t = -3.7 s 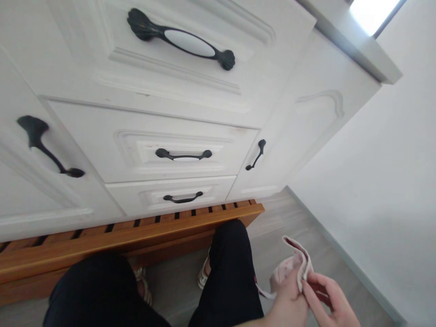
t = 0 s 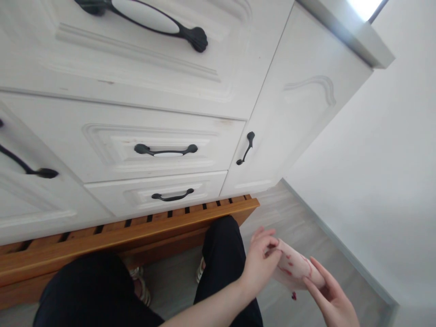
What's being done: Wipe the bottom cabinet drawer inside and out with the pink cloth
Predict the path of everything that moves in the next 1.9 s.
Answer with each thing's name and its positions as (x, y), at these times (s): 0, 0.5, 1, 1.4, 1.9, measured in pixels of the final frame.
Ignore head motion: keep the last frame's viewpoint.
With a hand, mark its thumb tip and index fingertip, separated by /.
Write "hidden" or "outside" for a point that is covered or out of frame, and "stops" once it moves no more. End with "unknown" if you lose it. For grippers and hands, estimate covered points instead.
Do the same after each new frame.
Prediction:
pink patterned cloth: (293, 267) (288, 285) (276, 263) (246, 260) (217, 252)
left hand: (278, 253)/(282, 252) (268, 239)/(268, 240) (262, 251)/(268, 242) (236, 255)/(235, 245) (218, 253)/(219, 239)
right hand: (304, 277)/(309, 261) (308, 264)/(306, 265) (285, 266)/(271, 251) (263, 252)/(243, 253) (220, 246)/(212, 248)

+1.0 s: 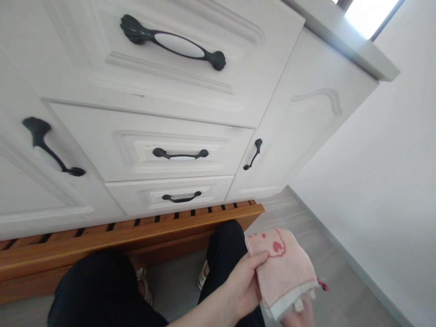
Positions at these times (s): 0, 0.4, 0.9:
pink patterned cloth: (283, 270) (252, 265) (224, 255)
left hand: (269, 256)/(274, 248) (242, 259)/(241, 249) (225, 256)/(225, 242)
right hand: (292, 273)/(277, 258) (269, 258)/(248, 258) (227, 249)/(218, 251)

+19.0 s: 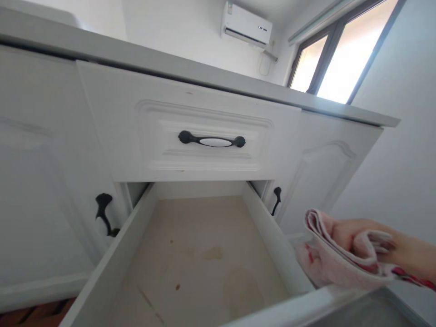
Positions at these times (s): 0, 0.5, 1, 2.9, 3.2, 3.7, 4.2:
pink patterned cloth: hidden hidden hidden (186, 253) (162, 254) (181, 230) (190, 172)
white drawer with black handle: (204, 272) (202, 266) (196, 248) (192, 205) stops

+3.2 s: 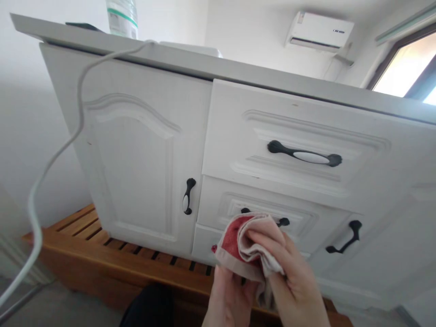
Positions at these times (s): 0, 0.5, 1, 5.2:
pink patterned cloth: (247, 247) (264, 231) (275, 179) (212, 222)
left hand: (217, 262)/(236, 240) (212, 284)/(219, 250) (244, 290)/(243, 259) unknown
right hand: (265, 258)/(250, 238) (263, 223)/(257, 206) (268, 181)/(262, 167) (205, 238)/(199, 229)

